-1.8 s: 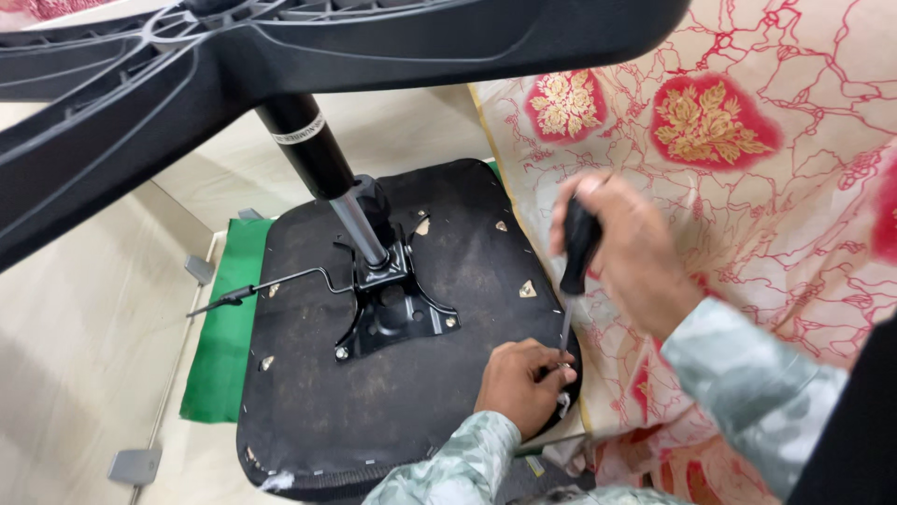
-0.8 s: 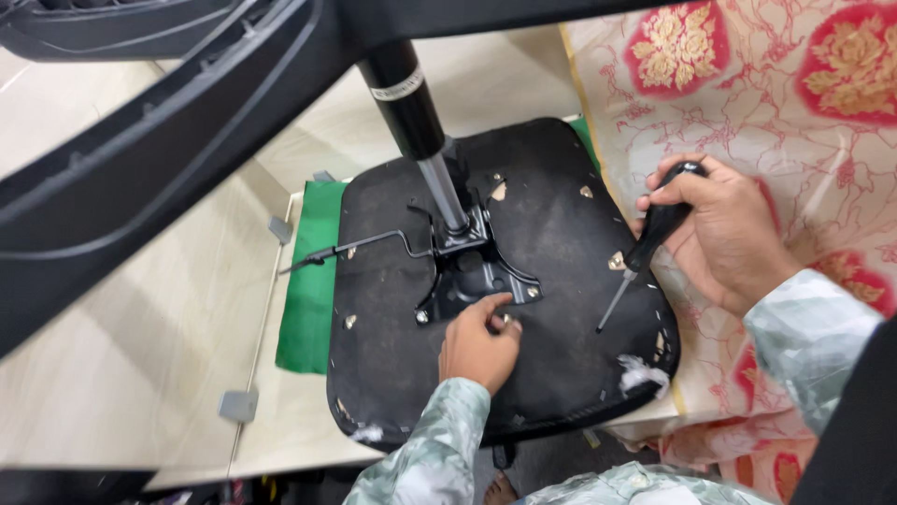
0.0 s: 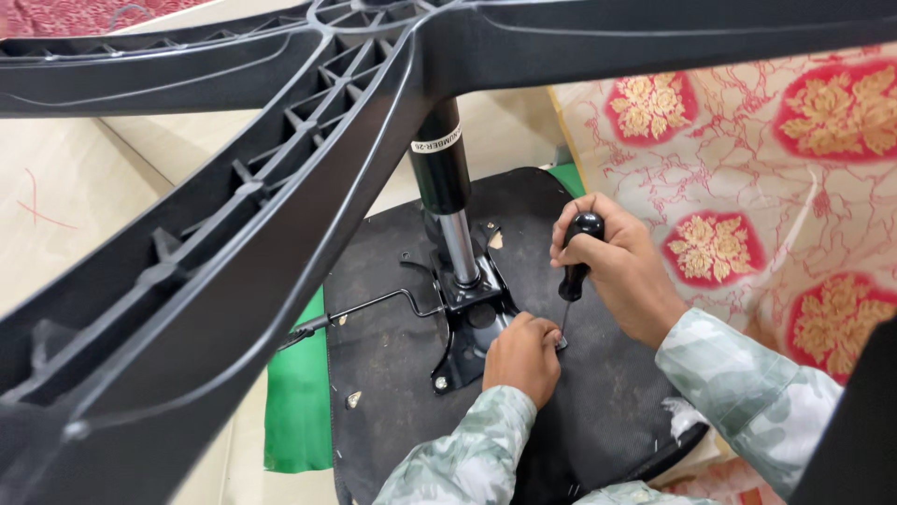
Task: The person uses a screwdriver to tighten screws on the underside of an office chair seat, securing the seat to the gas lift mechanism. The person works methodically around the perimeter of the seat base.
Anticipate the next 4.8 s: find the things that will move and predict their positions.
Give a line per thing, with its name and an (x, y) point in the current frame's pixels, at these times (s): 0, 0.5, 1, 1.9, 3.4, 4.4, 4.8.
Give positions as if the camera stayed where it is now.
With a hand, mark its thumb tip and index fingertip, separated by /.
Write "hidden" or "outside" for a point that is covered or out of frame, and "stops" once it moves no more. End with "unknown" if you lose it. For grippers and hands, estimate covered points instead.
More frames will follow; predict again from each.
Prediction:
black-handled screwdriver: (576, 267) (562, 268) (562, 277) (557, 275) (551, 281) (541, 275) (545, 273)
right hand: (567, 248)/(563, 226) (547, 263)/(544, 246) (552, 271)/(550, 251) (558, 227)/(553, 238) (557, 202)/(534, 249) (540, 215)/(530, 237) (535, 204)/(524, 253)

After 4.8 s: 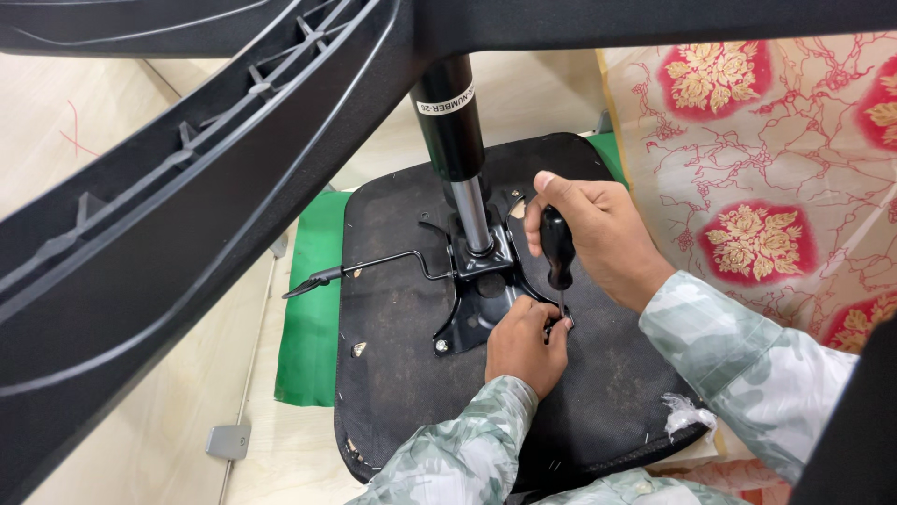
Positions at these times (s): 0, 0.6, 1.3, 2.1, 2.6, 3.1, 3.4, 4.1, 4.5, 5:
black-handled screwdriver: (558, 252) (565, 256) (579, 251) (581, 251) (553, 255) (547, 249) (554, 252) (563, 245) (569, 248) (567, 254)
right hand: (546, 178)/(535, 232) (560, 207)/(559, 215) (587, 191)/(562, 212) (581, 178)/(564, 213) (549, 213)/(547, 220) (542, 211)/(534, 205) (552, 204)/(532, 229) (562, 182)/(544, 217) (566, 177)/(554, 206) (573, 201)/(566, 206)

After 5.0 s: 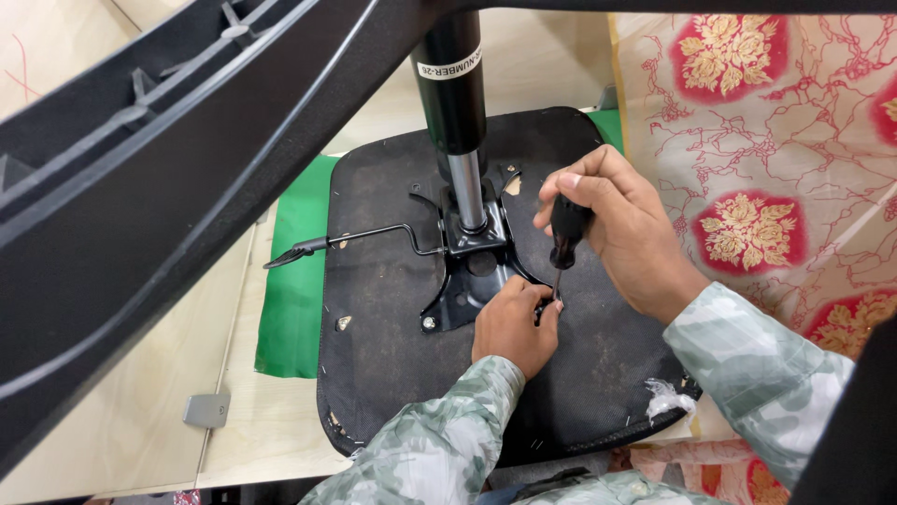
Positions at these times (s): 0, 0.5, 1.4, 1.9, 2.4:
black-handled screwdriver: (566, 234) (556, 237) (564, 244) (578, 231) (591, 224)
right hand: (577, 178)/(569, 183) (556, 174)/(539, 196) (554, 196)/(559, 204) (579, 167)/(580, 173) (614, 155)/(580, 186)

